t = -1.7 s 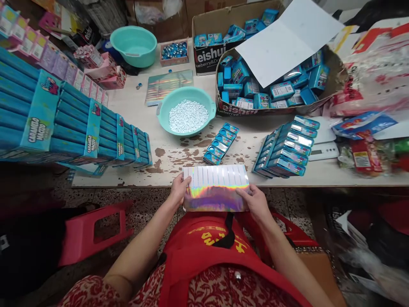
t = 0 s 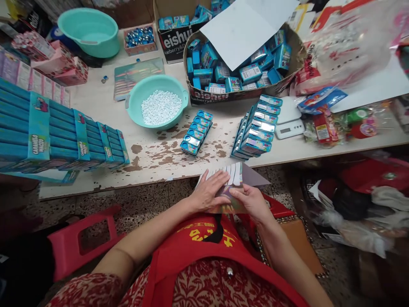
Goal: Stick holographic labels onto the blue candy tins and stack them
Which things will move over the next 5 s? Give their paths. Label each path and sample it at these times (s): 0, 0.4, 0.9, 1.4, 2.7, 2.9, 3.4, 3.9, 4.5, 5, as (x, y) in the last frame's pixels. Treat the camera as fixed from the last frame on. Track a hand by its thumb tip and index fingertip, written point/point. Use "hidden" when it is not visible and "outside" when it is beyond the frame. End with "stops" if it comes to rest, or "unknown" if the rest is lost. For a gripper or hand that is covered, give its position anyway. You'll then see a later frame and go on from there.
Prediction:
holographic label sheet: (231, 183) (219, 194) (216, 195) (197, 187) hidden hidden (167, 167) (172, 170) (174, 167) (168, 167)
small holographic label: hidden hidden hidden hidden hidden hidden hidden hidden (191, 161) (186, 147)
left hand: (230, 202)/(231, 179) (234, 197)/(233, 192) (227, 190)/(223, 190) (172, 179)/(174, 179) (192, 129)/(191, 123) (195, 123)/(193, 115) (183, 158)/(184, 158) (183, 161)/(185, 165) (182, 152)/(186, 153) (180, 142)/(183, 142)
right hand: (229, 190)/(228, 188) (239, 195)/(239, 194) (237, 190)/(236, 192) (218, 178)/(216, 178) (187, 162)/(189, 165) (187, 162)/(188, 165) (189, 161)/(190, 163) (192, 168)/(187, 161) (193, 153)/(194, 157) (191, 143)/(193, 148)

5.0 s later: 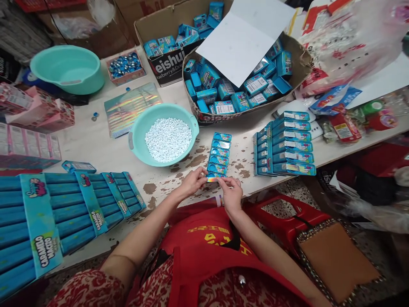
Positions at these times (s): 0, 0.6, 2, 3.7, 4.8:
small holographic label: (213, 180) (214, 177) (216, 177) (225, 176) (225, 176)
small holographic label: hidden hidden (220, 197) (224, 166) (224, 167)
left hand: (208, 179)/(209, 177) (202, 174)/(203, 171) (206, 191)/(208, 193) unknown
right hand: (220, 178)/(221, 180) (221, 175)/(230, 174) (222, 197)/(224, 201) (232, 164)/(237, 158) (209, 194)/(210, 196)

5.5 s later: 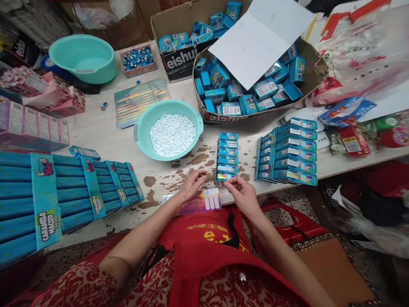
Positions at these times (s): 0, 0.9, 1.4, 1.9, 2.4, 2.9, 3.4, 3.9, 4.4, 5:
holographic label sheet: (192, 203) (192, 203) (192, 203) (192, 203) (187, 201) (186, 200) (186, 201) (193, 194) stops
small holographic label: (219, 183) (221, 161) (225, 159) stops
small holographic label: hidden hidden hidden hidden hidden hidden hidden (211, 177) (223, 154) (228, 151)
left hand: (206, 178)/(208, 174) (216, 160)/(217, 158) (216, 158)/(219, 156) (223, 162)/(222, 159) (195, 191)/(195, 194) (194, 190)/(194, 193) (194, 189)/(195, 192) (205, 177)/(208, 171) (218, 154)/(220, 150) (208, 153)/(209, 151)
right hand: (225, 182)/(227, 186) (228, 158)/(229, 162) (232, 156)/(240, 158) (234, 155)/(236, 159) (199, 190)/(196, 185) (201, 192)/(197, 185) (201, 194)/(200, 194) (218, 174)/(222, 177) (230, 152)/(231, 156) (235, 151)/(235, 152)

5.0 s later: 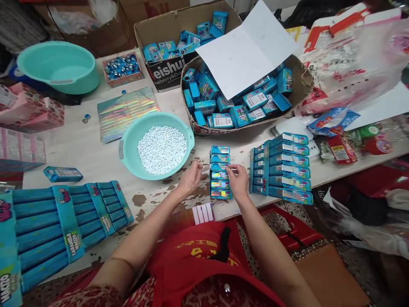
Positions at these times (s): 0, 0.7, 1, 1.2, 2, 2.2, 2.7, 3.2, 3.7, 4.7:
small holographic label: (220, 167) (204, 178) (205, 181) (205, 181) (205, 182) (205, 181) (205, 183) (201, 182) (205, 180) (217, 166)
left hand: (200, 171)/(201, 168) (198, 178)/(200, 176) (201, 183)/(204, 178) (202, 185)/(205, 179) (203, 182)/(201, 185) (202, 180)/(197, 184) (203, 182)/(193, 180) (202, 181)/(192, 176) (199, 179)/(201, 178) (209, 166)/(212, 163)
right hand: (228, 167)/(228, 168) (203, 184)/(210, 172) (206, 182)/(210, 177) (209, 180)/(210, 183) (221, 178)/(215, 174) (212, 180)/(209, 179) (210, 179)/(203, 183) (204, 181)/(204, 182) (208, 179)/(210, 182) (223, 165)/(226, 166)

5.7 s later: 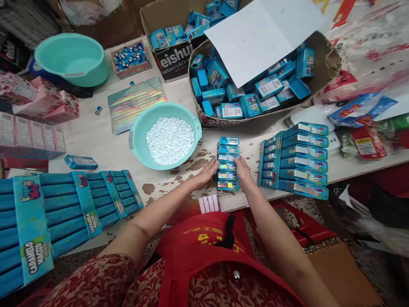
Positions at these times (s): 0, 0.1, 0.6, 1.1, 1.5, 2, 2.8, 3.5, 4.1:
holographic label sheet: (193, 207) (193, 207) (186, 211) (185, 210) (192, 208) (192, 208) (192, 208) (185, 210) (187, 210)
small holographic label: hidden hidden hidden hidden (207, 198) (223, 150) (228, 149) stops
left hand: (220, 163)/(216, 157) (207, 175)/(207, 169) (189, 201)/(189, 205) (190, 199)/(190, 202) (196, 189)/(200, 183) (216, 151)/(219, 148) (214, 165)/(215, 167) (182, 202)/(184, 203) (181, 201)/(184, 202)
right hand: (236, 157)/(237, 153) (241, 162)/(244, 155) (196, 203)/(192, 198) (197, 206)/(198, 206) (210, 195)/(214, 198) (229, 152)/(230, 155) (239, 147)/(240, 145) (196, 204)/(190, 201) (195, 209)/(192, 203)

